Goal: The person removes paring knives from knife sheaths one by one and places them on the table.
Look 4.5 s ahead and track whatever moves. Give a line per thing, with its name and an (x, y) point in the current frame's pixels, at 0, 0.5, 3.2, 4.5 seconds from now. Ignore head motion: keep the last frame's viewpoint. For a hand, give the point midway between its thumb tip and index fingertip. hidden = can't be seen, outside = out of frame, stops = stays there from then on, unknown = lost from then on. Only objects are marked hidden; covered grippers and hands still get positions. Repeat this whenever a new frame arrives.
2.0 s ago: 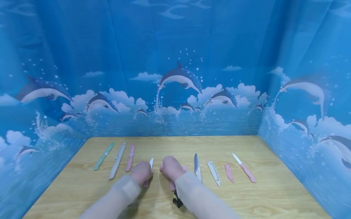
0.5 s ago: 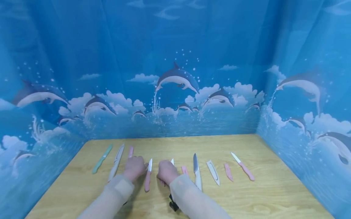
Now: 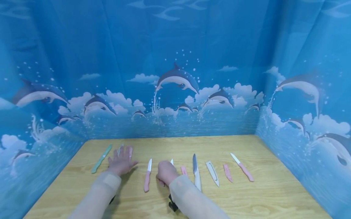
pink paring knife: (130, 158) (130, 158) (135, 154) (161, 168)
pink knife sheath: (131, 152) (131, 152) (142, 149) (168, 167)
left hand: (133, 154) (129, 156) (135, 159) (159, 172)
right hand: (159, 178) (159, 178) (160, 170) (163, 169)

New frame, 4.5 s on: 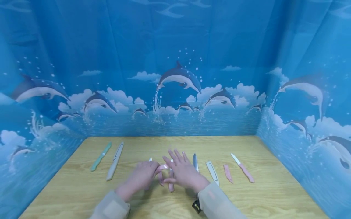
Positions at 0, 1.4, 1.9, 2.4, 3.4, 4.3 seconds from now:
pink knife sheath: (168, 167) (173, 170) (173, 169) stops
right hand: (163, 168) (170, 171) (171, 171) stops

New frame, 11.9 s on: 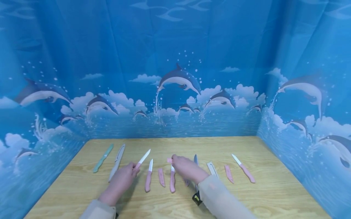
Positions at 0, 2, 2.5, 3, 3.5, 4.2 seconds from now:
pink paring knife: (139, 163) (131, 175) stops
left hand: (137, 170) (126, 180) (125, 183) (121, 174) (111, 159) (107, 164)

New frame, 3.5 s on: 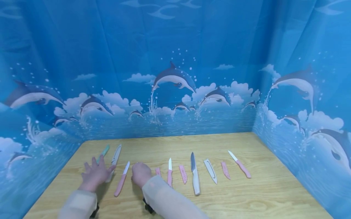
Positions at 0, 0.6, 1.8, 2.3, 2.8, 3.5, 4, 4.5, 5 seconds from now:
pink knife sheath: hidden hidden (135, 164) (136, 164) (135, 168) (135, 174) stops
large white-handled knife: (114, 165) (114, 165) (112, 165) (110, 164) (108, 162) (112, 158) (131, 157) (149, 162) (158, 169)
white knife sheath: (116, 155) (116, 155) (116, 154) (116, 154) (115, 153) (125, 146) (145, 147) (160, 156) (170, 164)
left hand: (108, 160) (104, 165) (110, 169) unknown
right hand: (134, 177) (134, 177) (134, 177) (134, 177) (133, 167) (146, 153) (151, 156) (162, 158) (170, 163)

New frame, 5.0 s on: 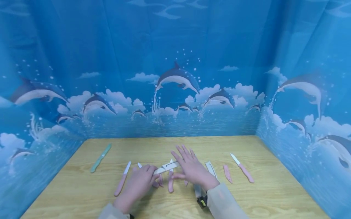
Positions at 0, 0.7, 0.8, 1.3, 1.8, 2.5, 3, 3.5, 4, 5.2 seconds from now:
large white-handled knife: (160, 170) (169, 171) (169, 172) (170, 172) stops
white knife sheath: (171, 165) (181, 168) (181, 168) (181, 169) (181, 170) (182, 171) stops
left hand: (158, 173) (167, 174) (167, 174) (168, 174) stops
right hand: (171, 164) (179, 165) (179, 165) (178, 167) (180, 170) (181, 172) stops

